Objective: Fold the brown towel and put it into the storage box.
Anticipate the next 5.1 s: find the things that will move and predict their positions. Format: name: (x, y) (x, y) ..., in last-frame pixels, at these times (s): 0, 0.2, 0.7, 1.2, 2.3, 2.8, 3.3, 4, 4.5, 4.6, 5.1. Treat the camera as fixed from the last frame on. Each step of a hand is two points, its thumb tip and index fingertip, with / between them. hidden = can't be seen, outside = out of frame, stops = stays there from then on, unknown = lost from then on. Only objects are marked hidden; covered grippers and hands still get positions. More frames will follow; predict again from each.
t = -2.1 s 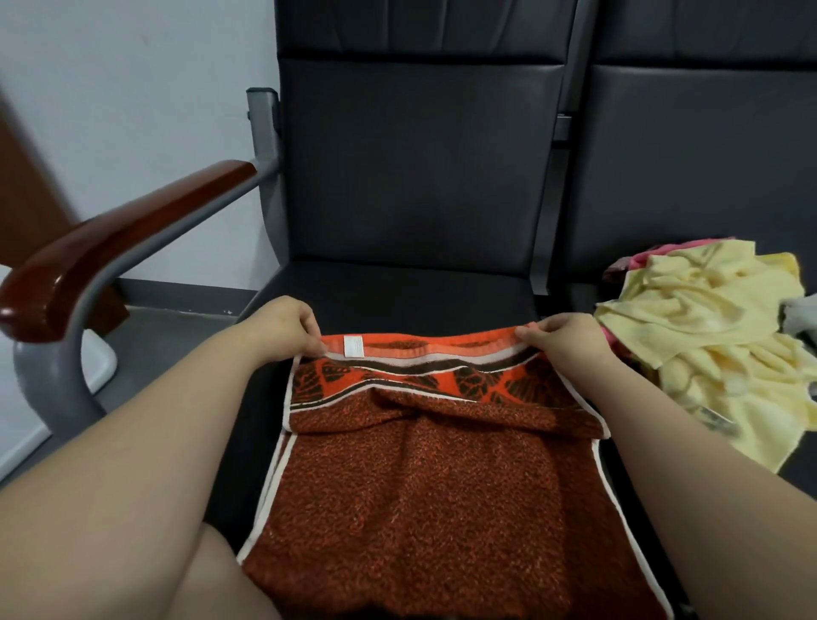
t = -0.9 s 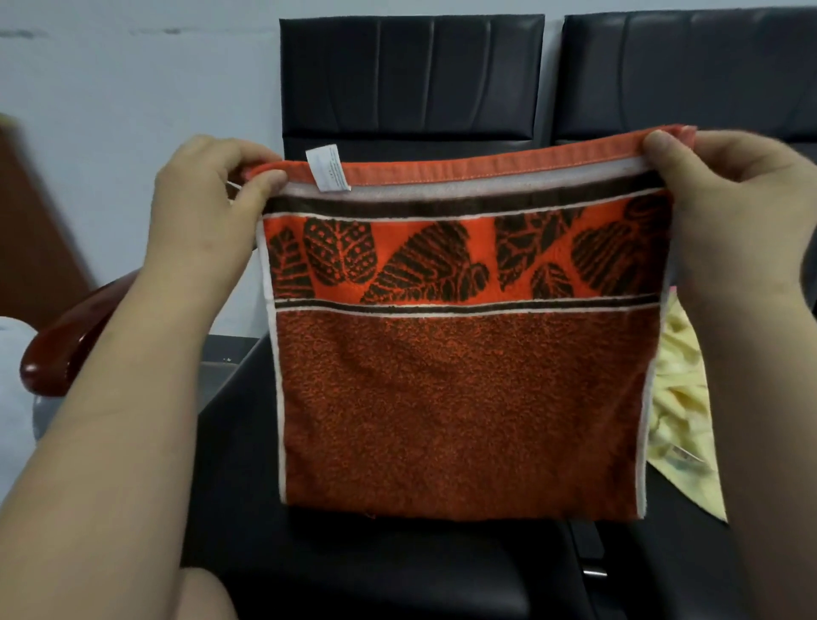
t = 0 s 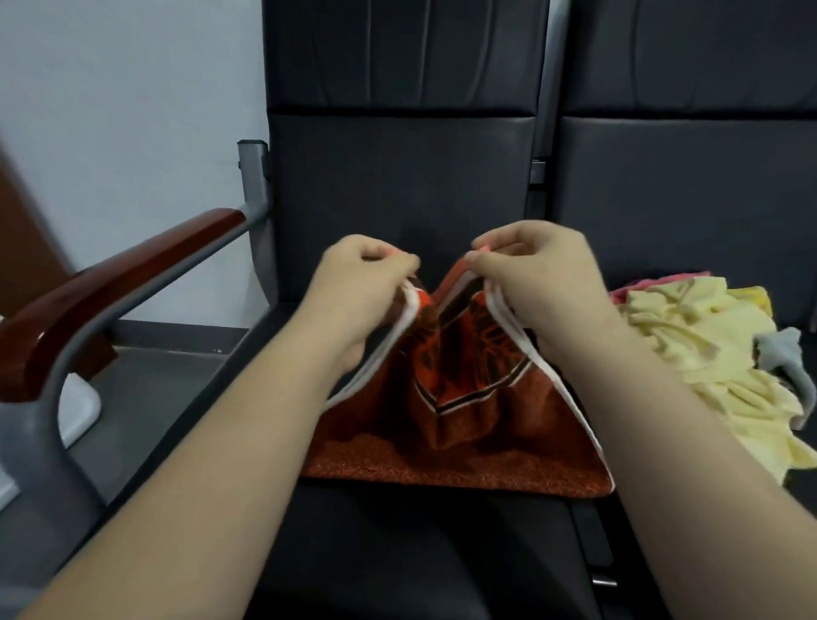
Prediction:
orange-brown towel with leaf pattern: (456, 409) (459, 411) (460, 415) (469, 414) (429, 280) (430, 383) (440, 252) (450, 508) (446, 422) (446, 421) (461, 427)
left hand: (416, 262)/(412, 265) (444, 265)/(438, 262) (434, 274)/(435, 274) (442, 277)/(431, 250) (354, 156)/(357, 137) (352, 194)/(364, 191) (372, 247)/(369, 225) (340, 535)/(354, 522) (396, 355)/(397, 351) (397, 348)/(395, 345) (415, 360)/(404, 360)
right hand: (472, 254)/(475, 248) (455, 263)/(452, 255) (454, 272)/(454, 263) (456, 265)/(458, 246) (551, 145)/(560, 117) (525, 182)/(532, 158) (523, 254)/(520, 211) (575, 555)/(550, 542) (512, 364)/(504, 363) (510, 371)/(501, 367) (525, 394)/(529, 385)

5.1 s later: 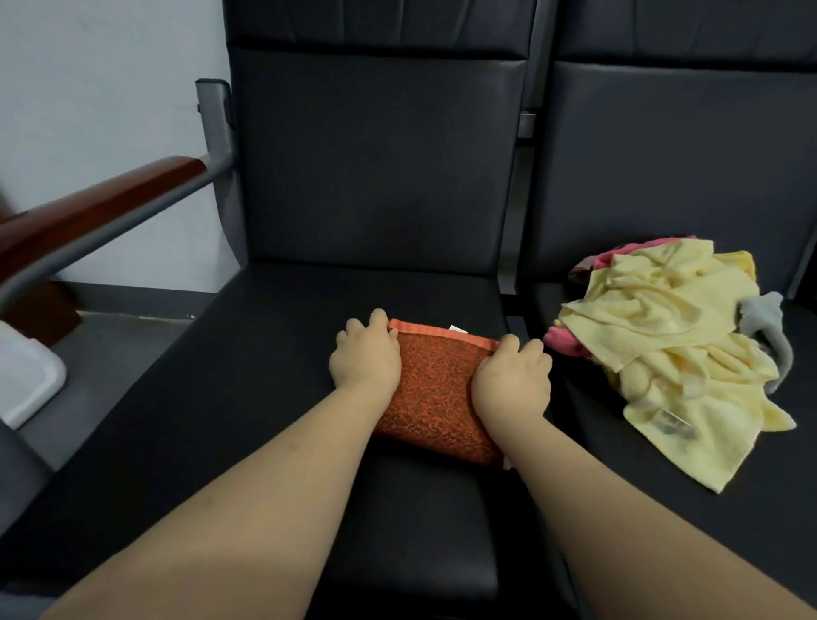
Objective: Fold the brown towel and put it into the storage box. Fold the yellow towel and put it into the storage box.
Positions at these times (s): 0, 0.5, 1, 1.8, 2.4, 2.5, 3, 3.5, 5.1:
orange-brown towel with leaf pattern: (437, 392) (438, 390) (416, 394) (117, 289) outside outside outside outside hidden
left hand: (390, 324)/(379, 324) (391, 318)/(360, 341) (381, 332)/(374, 349) outside outside outside outside outside (430, 322)/(434, 297)
right hand: (503, 358)/(508, 350) (507, 350)/(525, 363) (480, 369)/(476, 374) (237, 253)/(225, 259) outside outside outside outside (447, 334)/(443, 330)

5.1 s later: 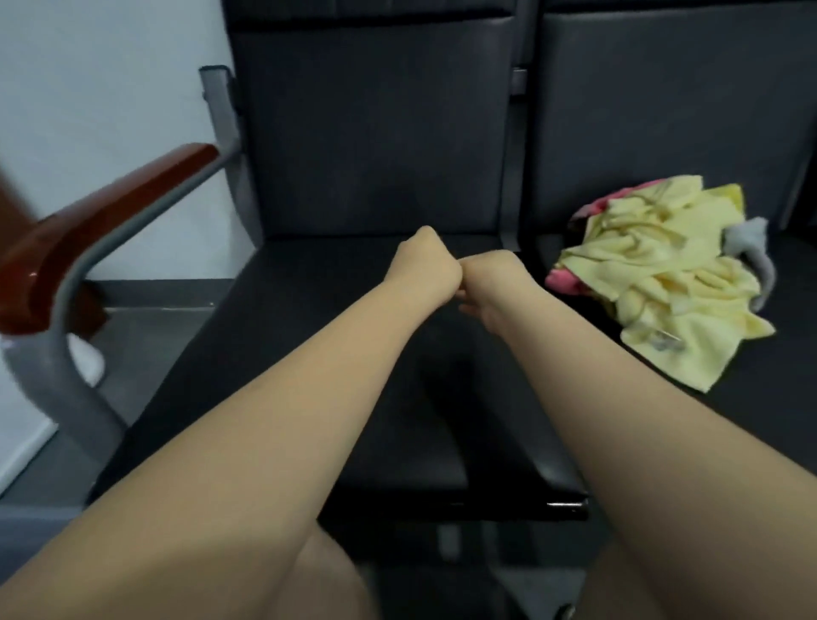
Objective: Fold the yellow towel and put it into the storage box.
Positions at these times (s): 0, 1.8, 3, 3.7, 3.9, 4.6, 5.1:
pale yellow towel: (664, 271) (519, 275) (484, 274) (477, 258) (444, 264) (415, 280) (402, 334)
left hand: (439, 267)/(440, 247) (343, 205)/(356, 203) (427, 299)/(394, 313) (442, 222)/(451, 237) (359, 205)/(360, 202) (281, 191)/(268, 187) (294, 373)/(303, 356)
right hand: (454, 279)/(451, 275) (368, 299)/(399, 245) (474, 230)/(497, 224) (461, 185)/(476, 160) (482, 230)/(475, 226) (500, 175)/(490, 176) (518, 338)/(519, 338)

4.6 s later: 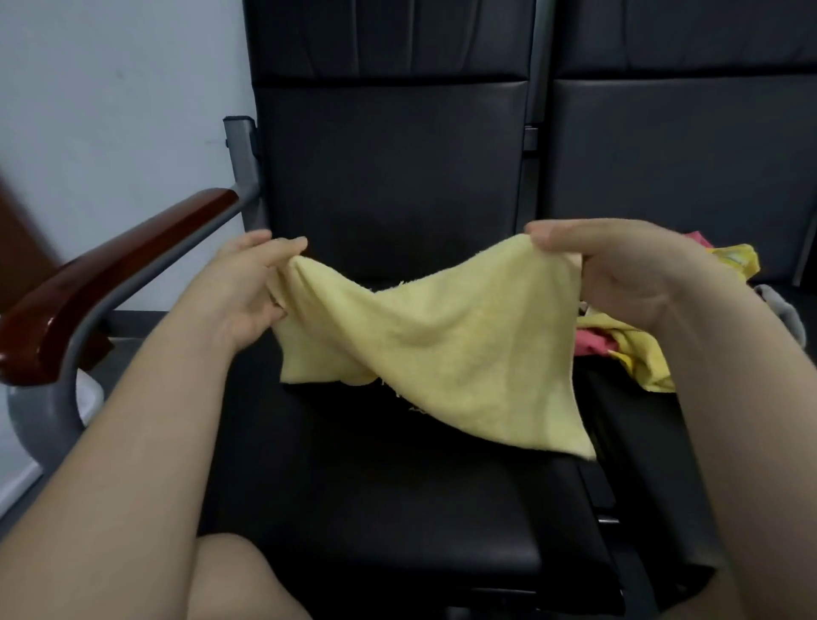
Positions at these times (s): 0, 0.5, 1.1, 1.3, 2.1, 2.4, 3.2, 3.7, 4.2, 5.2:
pale yellow towel: (447, 352) (428, 403) (412, 303) (406, 374) (420, 448) (418, 426) (434, 457) (438, 440) (437, 441) (375, 457)
left hand: (307, 245)/(293, 238) (308, 431)/(317, 410) (314, 280)/(312, 297) (339, 419)/(327, 408) (345, 358)/(320, 352) (324, 312)/(330, 310) (424, 443)/(409, 429) (381, 352)/(386, 366) (354, 357)/(350, 365) (324, 305)/(335, 306)
right hand: (532, 243)/(519, 240) (545, 403)/(545, 403) (504, 295)/(502, 305) (498, 416)/(501, 409) (466, 379)/(470, 356) (482, 311)/(482, 302) (471, 460)/(448, 406) (453, 361)/(488, 358) (489, 362)/(490, 362) (427, 445)/(419, 442)

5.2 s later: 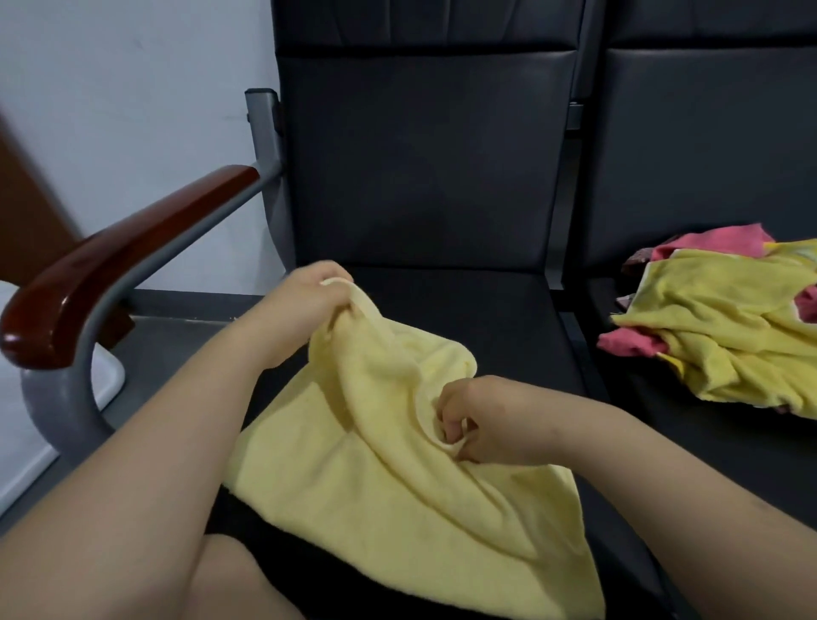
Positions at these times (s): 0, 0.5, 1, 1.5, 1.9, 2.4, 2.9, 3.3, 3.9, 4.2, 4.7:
pale yellow towel: (402, 460) (420, 463) (420, 460) (471, 430) (462, 429) (465, 445) (460, 416) (459, 389) (517, 157) (494, 266) (490, 396)
left hand: (349, 294)/(361, 295) (362, 314)/(361, 320) (391, 326)/(384, 328) (369, 360)/(361, 353) (366, 302)/(348, 297) (362, 357)/(352, 351) (322, 269)/(318, 281) (320, 246)/(309, 234) outside (288, 90)/(252, 90) (452, 248)/(439, 256)
right hand: (458, 450)/(450, 447) (472, 351)/(472, 355) (441, 357)/(453, 353) (509, 311)/(522, 306) (550, 400)/(563, 390) (588, 366)/(606, 380) (563, 307)/(594, 319) (596, 259)/(605, 262) outside (755, 121)/(761, 95) (528, 265)/(525, 248)

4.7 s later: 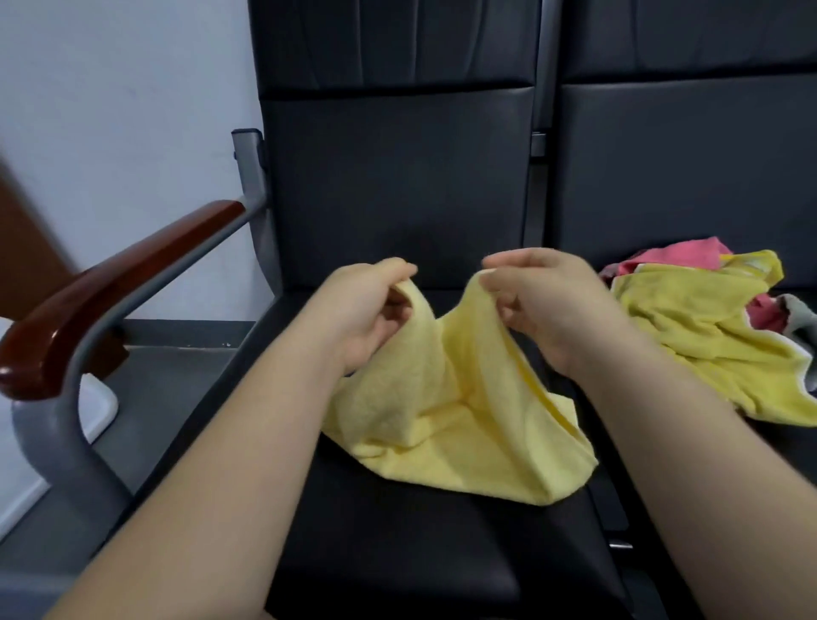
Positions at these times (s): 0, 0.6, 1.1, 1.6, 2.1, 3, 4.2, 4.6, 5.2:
pale yellow towel: (453, 409) (461, 418) (465, 357) (459, 277) (442, 282) (426, 376) (436, 445) (406, 404) (221, 426)
left hand: (414, 273)/(402, 281) (440, 251)/(456, 295) (442, 326)/(442, 283) (384, 186)/(387, 169) (333, 104)/(339, 104) (345, 426)/(357, 407) (400, 412)/(373, 412) (365, 336)/(345, 337) (105, 337)/(95, 296)
right hand: (482, 286)/(480, 270) (437, 292)/(451, 267) (495, 236)/(484, 189) (577, 155)/(587, 109) (603, 91)/(630, 39) (513, 400)/(481, 375) (468, 422)/(491, 409) (443, 383)/(463, 377) (289, 360)/(270, 350)

